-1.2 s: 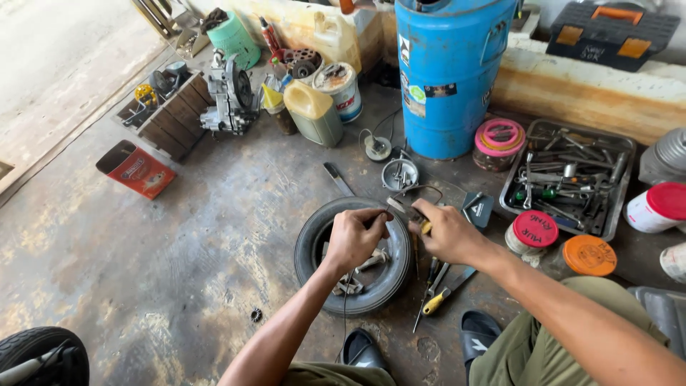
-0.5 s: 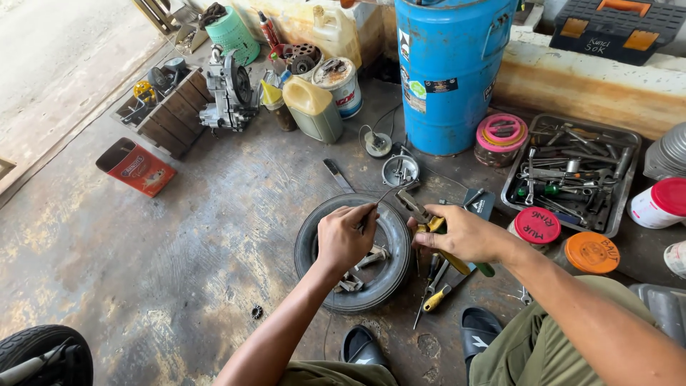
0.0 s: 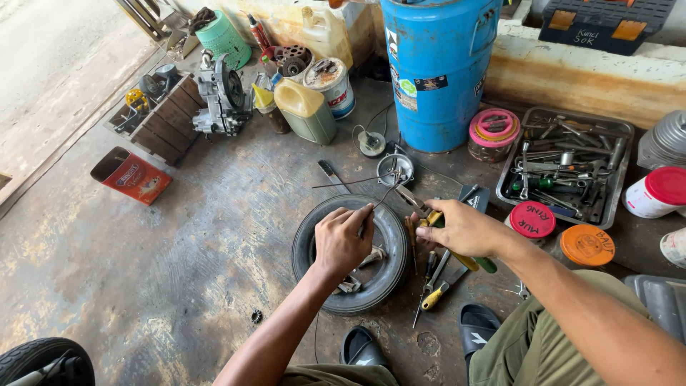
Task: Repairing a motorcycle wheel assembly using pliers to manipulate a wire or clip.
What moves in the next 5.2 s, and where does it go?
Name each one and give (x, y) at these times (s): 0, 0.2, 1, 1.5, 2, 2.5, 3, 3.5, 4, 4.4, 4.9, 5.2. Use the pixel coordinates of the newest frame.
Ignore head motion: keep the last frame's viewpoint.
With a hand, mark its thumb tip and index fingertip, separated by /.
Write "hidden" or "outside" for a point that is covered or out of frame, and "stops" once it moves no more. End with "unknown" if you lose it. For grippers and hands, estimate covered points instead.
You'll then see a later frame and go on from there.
pliers with yellow and green handles: (434, 220) (431, 219) (427, 220) (427, 222) (428, 222) (420, 223) (432, 221) (428, 223) stops
left hand: (369, 213)/(373, 208) (372, 215)/(374, 210) (380, 206)/(385, 200) (376, 206)/(378, 200) (377, 205)/(379, 201) (380, 219)/(379, 217) (365, 216)/(365, 217) (367, 214)/(369, 215) (380, 214)/(391, 218) (379, 213)/(393, 210) (373, 212)/(384, 211) (372, 211)/(382, 210)
right hand: (409, 238)/(414, 220) (408, 233)/(411, 222) (410, 234)/(408, 222) (407, 236)/(403, 227) (406, 236)/(409, 230) (412, 229)/(415, 217) (412, 235)/(411, 228) (408, 234)/(410, 233) (414, 236)/(413, 225) (419, 235)/(414, 222) (422, 239)/(415, 234) (416, 238)/(414, 235)

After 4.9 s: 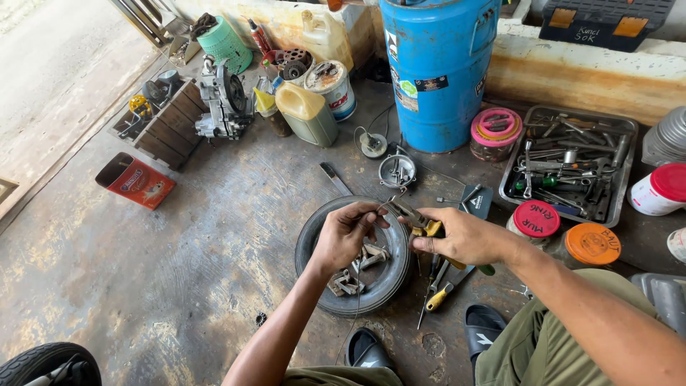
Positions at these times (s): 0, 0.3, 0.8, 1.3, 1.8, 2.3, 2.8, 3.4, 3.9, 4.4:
thin dark wire: (381, 207) (379, 204) (379, 198) (367, 191) (374, 197) (378, 199) (379, 208) (363, 208) (363, 211) (384, 204)
left hand: (375, 213)/(385, 211) (373, 211)/(384, 210) (370, 207)/(380, 203) (356, 205)/(368, 201) (362, 207)/(372, 203) (369, 208)/(380, 206) (368, 221)/(378, 219) (348, 218)/(360, 212) (348, 219)/(359, 214) (376, 208)/(382, 210)
right hand: (424, 239)/(417, 234) (418, 238)/(416, 235) (409, 238)/(408, 236) (412, 230)/(403, 232) (417, 234)/(399, 232) (407, 231)/(406, 232) (423, 224)/(422, 211) (422, 246)/(412, 241) (420, 238)/(414, 233) (423, 241)/(418, 240)

